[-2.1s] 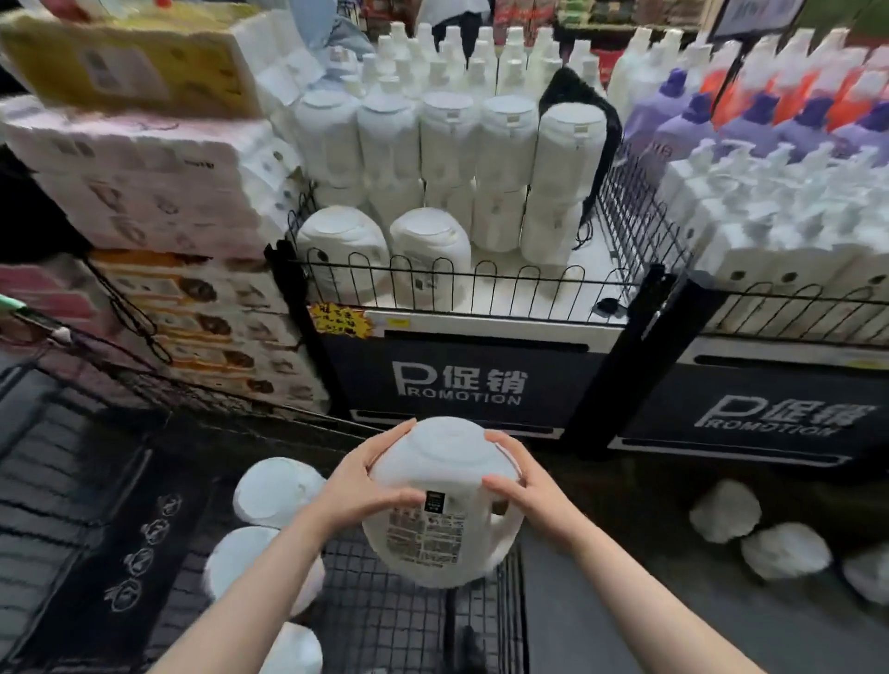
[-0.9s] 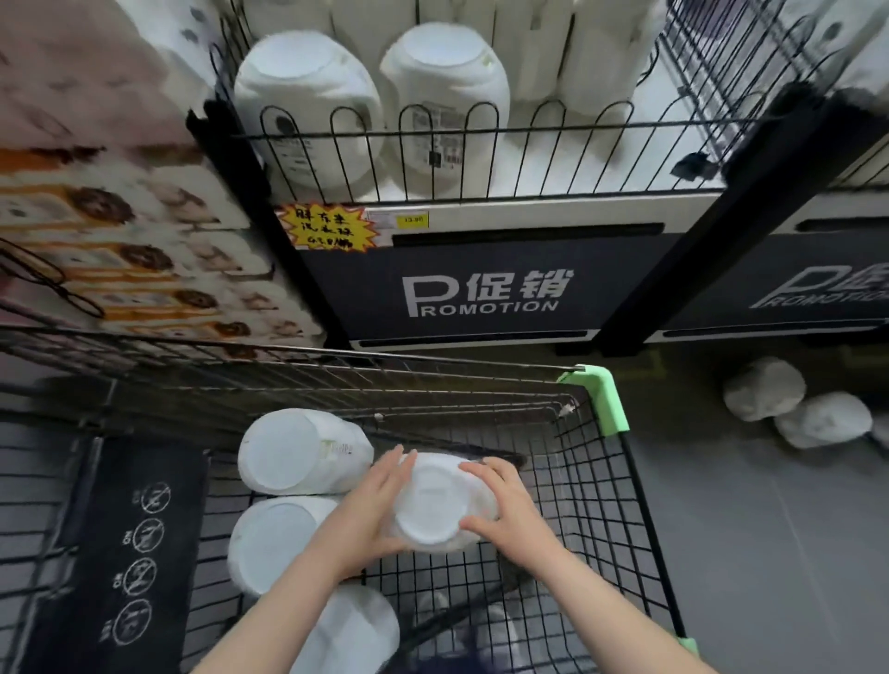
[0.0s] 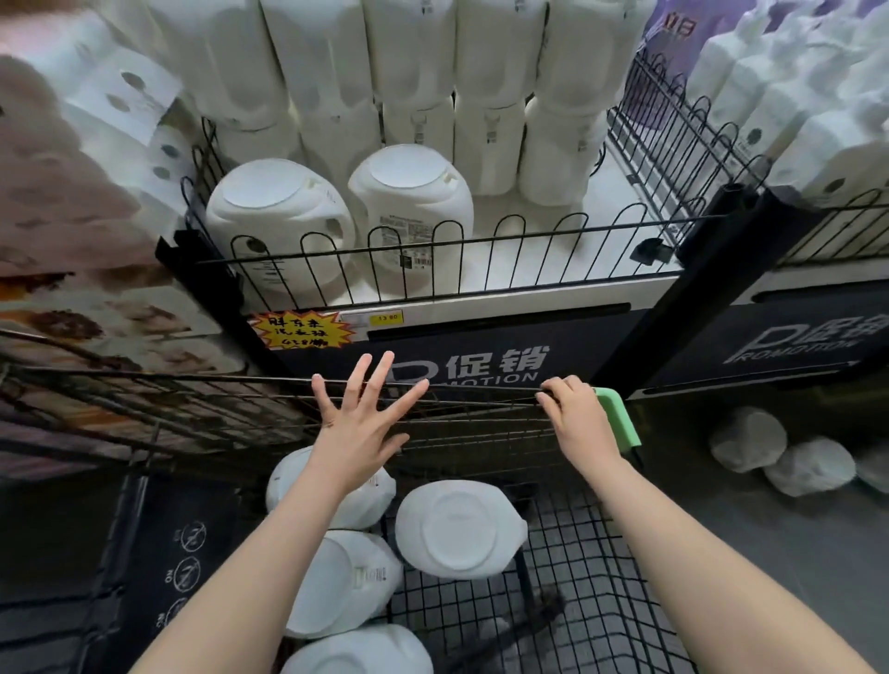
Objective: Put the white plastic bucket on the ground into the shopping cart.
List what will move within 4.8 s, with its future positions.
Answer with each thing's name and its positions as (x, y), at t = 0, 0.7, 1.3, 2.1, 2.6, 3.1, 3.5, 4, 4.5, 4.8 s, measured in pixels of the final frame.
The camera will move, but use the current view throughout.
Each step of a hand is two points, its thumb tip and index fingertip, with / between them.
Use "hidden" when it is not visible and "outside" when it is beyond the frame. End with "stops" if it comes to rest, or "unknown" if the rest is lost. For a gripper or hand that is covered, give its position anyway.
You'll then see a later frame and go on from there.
white plastic bucket: (460, 528) (460, 528) (508, 417) (486, 429) stops
black wire shopping cart with green corners: (361, 542) (436, 445) (429, 493) stops
white plastic bucket: (810, 467) (810, 467) (810, 467) (810, 467) (810, 467) (810, 467) (810, 467) (814, 466) (847, 475) (858, 478)
left hand: (402, 446)/(421, 375) (465, 375)/(459, 295) (481, 450)/(504, 380) (624, 397)/(624, 372) outside outside (882, 436)/(881, 421) (825, 451)/(837, 439) (838, 481)/(836, 436) (857, 481)/(853, 440)
right hand: (541, 393)/(543, 390) (557, 324)/(565, 293) (516, 450)/(533, 382) (713, 439)/(708, 414) outside outside outside (830, 468)/(847, 456) (874, 482)/(886, 476) (887, 478)/outside

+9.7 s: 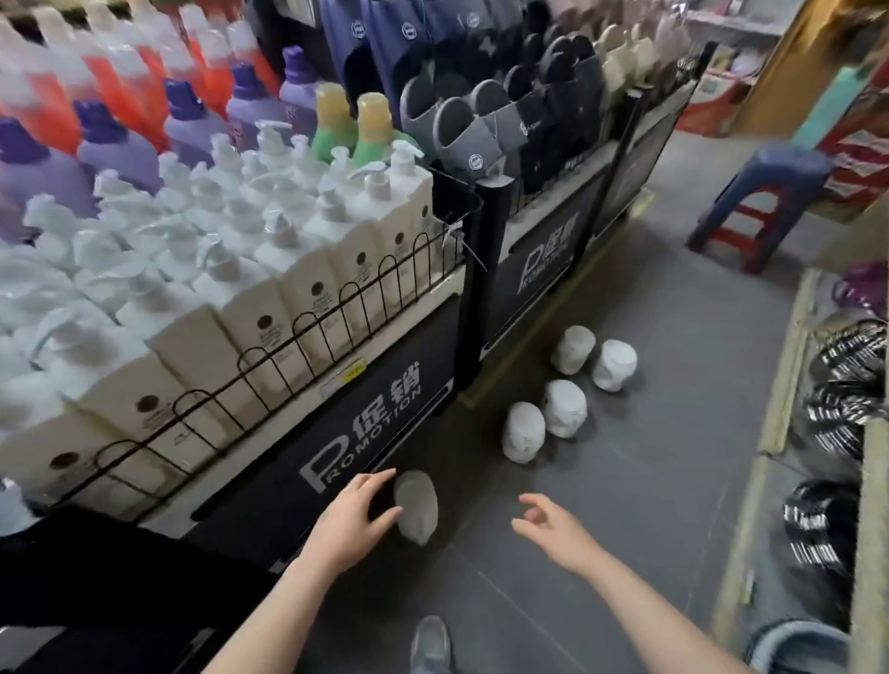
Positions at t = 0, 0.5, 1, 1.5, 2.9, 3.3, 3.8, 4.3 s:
white plastic bucket: (414, 506) (414, 506) (433, 500) (450, 495) (487, 494) outside outside hidden
left hand: (401, 504)/(395, 462) (405, 509)/(401, 480) (440, 526)/(426, 493) (439, 521)/(428, 477) (486, 507)/(451, 416) outside/(231, 642) outside unknown
right hand: (512, 522)/(516, 500) (444, 507)/(448, 485) (450, 496)/(447, 478) (460, 518)/(464, 481) (504, 502)/(512, 420) outside/(343, 601) outside unknown

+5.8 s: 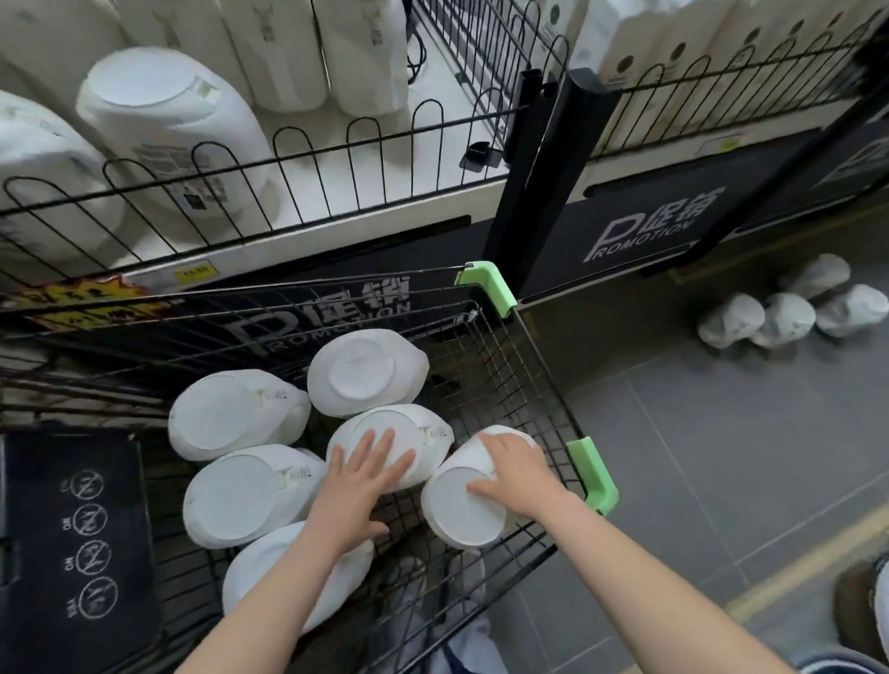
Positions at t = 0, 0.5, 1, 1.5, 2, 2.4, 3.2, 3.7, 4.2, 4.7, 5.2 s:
white plastic bucket: (479, 488) (470, 499) (463, 495) stops
white plastic bucket: (731, 321) (731, 321) (731, 321) (731, 321) (731, 321) (731, 321) (731, 321) (731, 321) (731, 321) (738, 332) (742, 336)
left hand: (389, 541)/(415, 442) (378, 531)/(391, 438) (390, 533)/(397, 439) (564, 432)/(558, 371) outside outside outside outside (752, 291)/(769, 286) (724, 331)/(753, 316) (738, 331)/(765, 308)
right hand: (467, 478)/(481, 435) (475, 471)/(488, 460) (466, 467)/(463, 424) (654, 447)/(645, 405) outside outside outside outside (750, 308)/(782, 299) (747, 341)/(774, 333) (744, 335)/(784, 331)

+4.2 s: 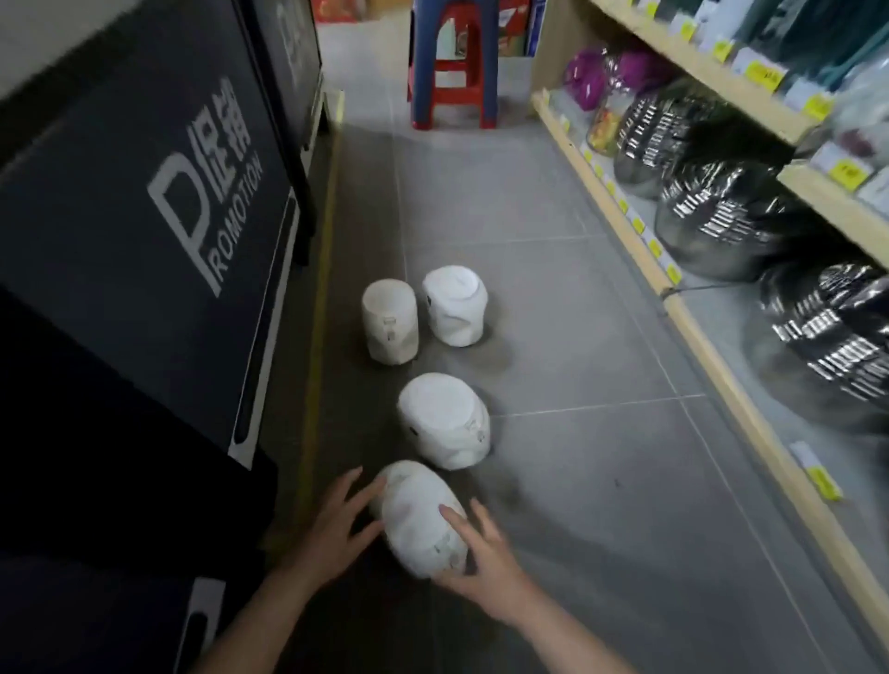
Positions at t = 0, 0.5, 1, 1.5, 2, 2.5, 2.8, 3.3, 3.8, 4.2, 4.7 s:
white plastic bucket: (421, 518) (450, 524) (459, 513) (567, 419) hidden hidden hidden hidden hidden hidden hidden
left hand: (385, 515)/(387, 468) (448, 594)/(437, 524) (454, 550)/(426, 474) (576, 392)/(519, 297) unknown
right hand: (428, 574)/(434, 503) (483, 547)/(485, 496) (469, 544)/(484, 468) (615, 389)/(641, 292) unknown

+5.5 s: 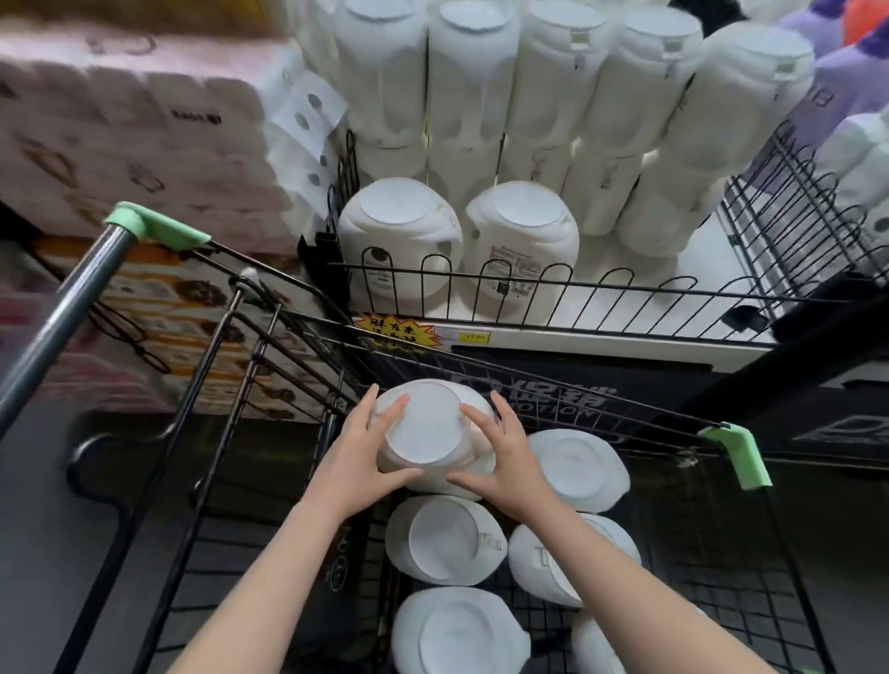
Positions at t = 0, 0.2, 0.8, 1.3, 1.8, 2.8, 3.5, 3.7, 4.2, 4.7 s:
white plastic bucket: (433, 435) (461, 432) hidden hidden hidden hidden hidden hidden hidden hidden
left hand: (419, 466)/(407, 391) (456, 437)/(446, 387) outside outside outside outside outside outside outside outside
right hand: (445, 475)/(455, 403) (526, 465)/(530, 412) outside outside outside outside outside outside outside outside

